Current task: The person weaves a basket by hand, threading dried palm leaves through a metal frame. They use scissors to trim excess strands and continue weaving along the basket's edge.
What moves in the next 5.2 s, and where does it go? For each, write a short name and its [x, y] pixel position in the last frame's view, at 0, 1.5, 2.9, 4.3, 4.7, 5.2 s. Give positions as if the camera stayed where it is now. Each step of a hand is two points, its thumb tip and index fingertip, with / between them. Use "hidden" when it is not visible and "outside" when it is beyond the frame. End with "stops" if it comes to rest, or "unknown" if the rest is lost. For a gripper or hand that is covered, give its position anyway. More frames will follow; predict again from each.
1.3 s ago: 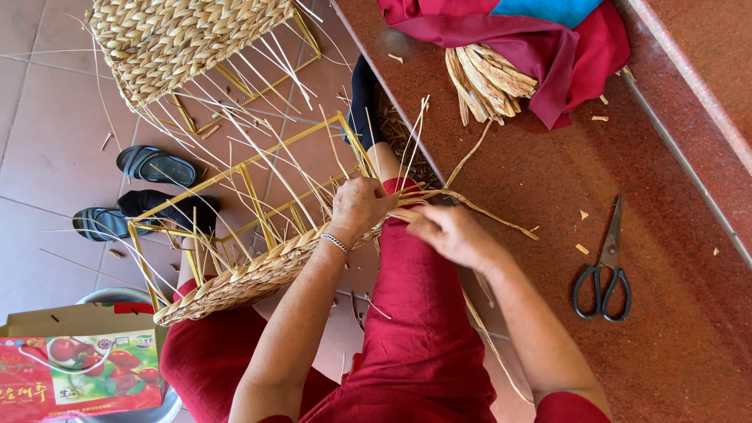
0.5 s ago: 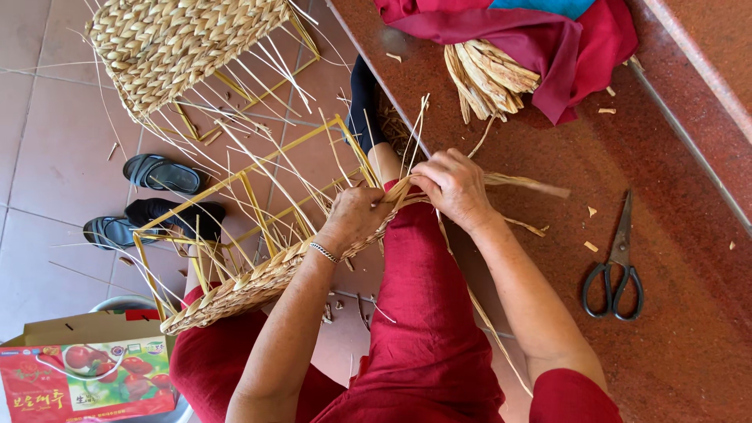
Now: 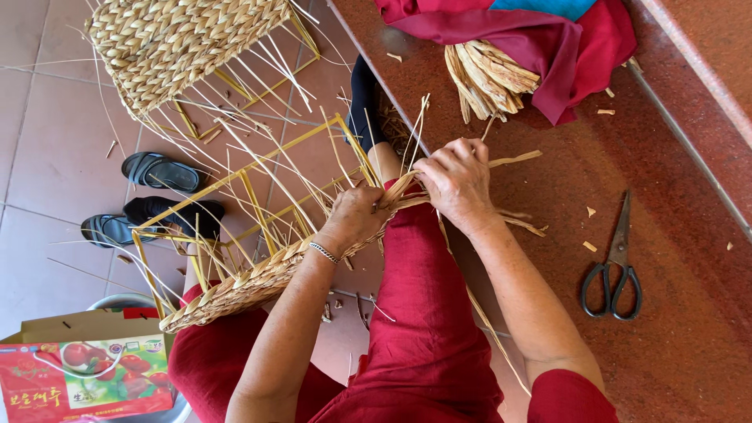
partly woven basket on yellow metal frame: [263, 235] [259, 224] [246, 237] [246, 236] [259, 226] [273, 219]
left hand: [389, 210]/[383, 205] [347, 181]/[338, 186] [212, 303]/[208, 294] [237, 309]/[236, 281] [236, 298]/[235, 290] [254, 272]/[238, 275]
right hand: [416, 174]/[417, 169] [409, 172]/[406, 184] [357, 265]/[361, 258] [238, 296]/[212, 296] [271, 291]/[252, 276] [287, 304]/[292, 303]

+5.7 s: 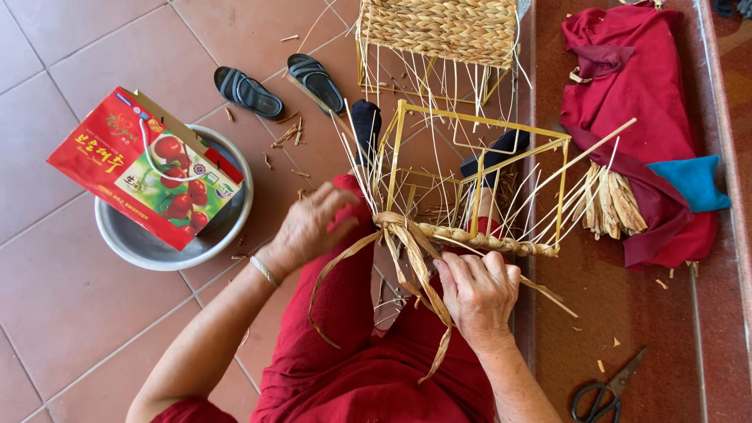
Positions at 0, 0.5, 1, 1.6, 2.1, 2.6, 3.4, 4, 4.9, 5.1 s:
left hand: [355, 221]/[357, 199] [396, 264]/[413, 251] [410, 224]/[407, 217] [428, 219]/[415, 190] [419, 237]/[420, 226] [419, 237]/[411, 228] [424, 215]/[417, 213] [427, 216]/[418, 206] [431, 215]/[418, 207] [433, 212]/[421, 205]
right hand: [436, 262]/[446, 256] [438, 265]/[445, 259] [443, 264]/[442, 255] [439, 245]/[439, 241] [425, 220]/[428, 220] [437, 235]/[444, 216] [437, 249]/[442, 242] [442, 242]/[443, 221] [453, 247]/[455, 240] [441, 249]/[446, 243]

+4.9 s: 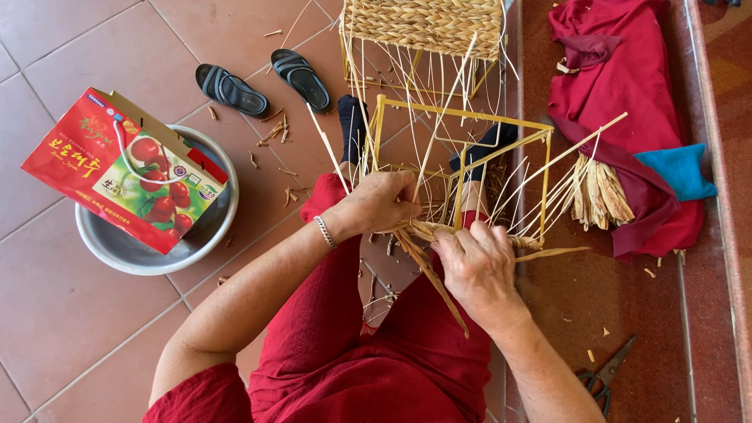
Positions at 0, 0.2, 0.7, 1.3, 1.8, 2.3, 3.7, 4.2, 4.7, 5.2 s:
black-handled scissors: [602, 377] [602, 377] [602, 377] [602, 377] [602, 377] [602, 377] [601, 375] [580, 369] [556, 363] [528, 355]
bunch of dried leaf strand ends: hidden hidden hidden hidden hidden hidden [312, 270] [318, 285] [313, 298] [313, 300]
left hand: [417, 211]/[404, 203] [419, 208]/[407, 201] [388, 201]/[382, 179] [383, 217]/[381, 209] [379, 212]/[378, 197] [387, 217]/[381, 213] [365, 232]/[361, 225] [365, 249]/[360, 241] stops
right hand: [439, 243]/[442, 236] [428, 245]/[432, 239] [414, 223]/[415, 216] [414, 223]/[417, 216] [417, 215]/[420, 215] [419, 219]/[421, 209] [550, 366]/[585, 374] unknown

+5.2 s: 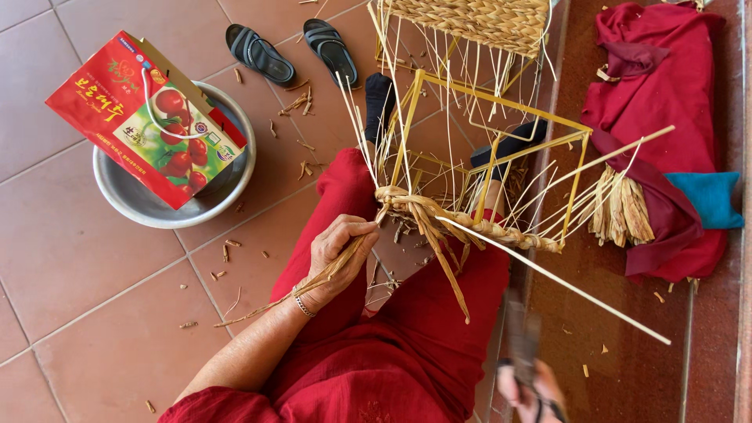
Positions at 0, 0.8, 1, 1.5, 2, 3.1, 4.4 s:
black-handled scissors: [525, 364] [415, 255] [410, 261] [430, 301] [585, 386] stops
bunch of dried leaf strand ends: [320, 277] [315, 276] [314, 277] [298, 253] [338, 274] [440, 319] hidden
left hand: [377, 236]/[370, 227] [374, 235]/[366, 227] [373, 233]/[365, 226] [344, 222]/[344, 223] [397, 258]/[398, 250] [437, 302]/[456, 289] [429, 214]/[421, 210]
right hand: [563, 388]/[506, 332] [447, 277]/[410, 271] [431, 278]/[399, 253] [438, 329]/[429, 287] [566, 380]/[586, 389] [504, 294]/[489, 286] [442, 221]/[447, 219]

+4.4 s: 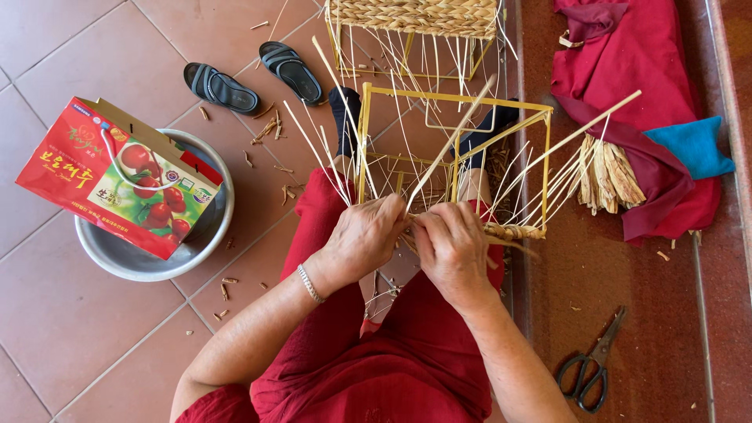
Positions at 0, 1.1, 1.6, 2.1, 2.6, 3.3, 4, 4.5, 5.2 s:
partly woven basket on yellow metal frame: [449, 170] [451, 173] [449, 172] [450, 169] [449, 173] [448, 178] [436, 186] [439, 179] [451, 178]
single dried palm leaf strand: hidden hidden hidden hidden hidden hidden [594, 219] [576, 207] [586, 332]
left hand: [404, 218]/[394, 216] [407, 205]/[409, 189] [420, 211]/[416, 202] [413, 202]/[408, 187] [434, 223]/[433, 212] [428, 212]/[422, 209] [408, 230]/[410, 217] [410, 228]/[413, 215] [423, 229]/[424, 220]
right hand: [417, 224]/[421, 221] [443, 222]/[449, 214] [440, 222]/[451, 217] [441, 206]/[436, 196] [446, 226]/[450, 197] [446, 248]/[450, 250] [584, 215]/[591, 215] [573, 229]/[575, 232] [612, 300]/[639, 289]

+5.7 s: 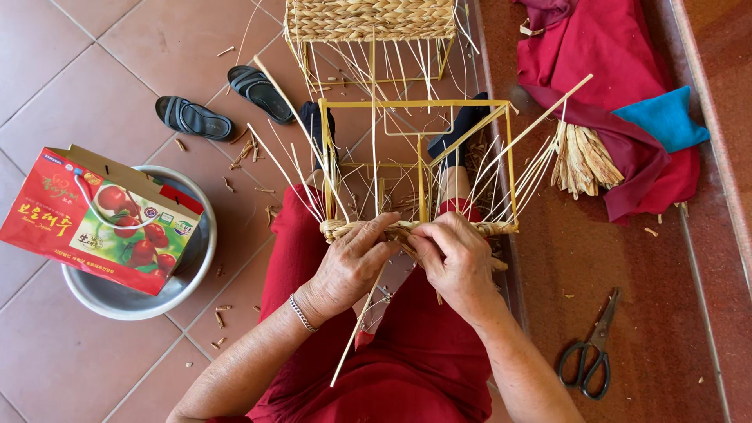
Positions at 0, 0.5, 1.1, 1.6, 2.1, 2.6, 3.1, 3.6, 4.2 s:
single dried palm leaf strand: [441, 243] [452, 241] [468, 231] [459, 235] [477, 187] [444, 134] [411, 163] [421, 178] [460, 282]
left hand: [384, 255]/[394, 243] [384, 258]/[392, 246] [395, 212]/[380, 145] [401, 226]/[413, 211] [411, 211]/[404, 204] [403, 202]/[387, 180] [408, 206]/[408, 209] [396, 244]/[401, 206] [395, 243]/[408, 224]
right hand: [408, 238]/[414, 233] [408, 232]/[415, 232] [409, 257]/[430, 244] [445, 247]/[436, 233] [510, 173]/[465, 172] [438, 192]/[430, 194] [416, 196]/[417, 187] [423, 198]/[429, 200] [433, 261]/[435, 258]

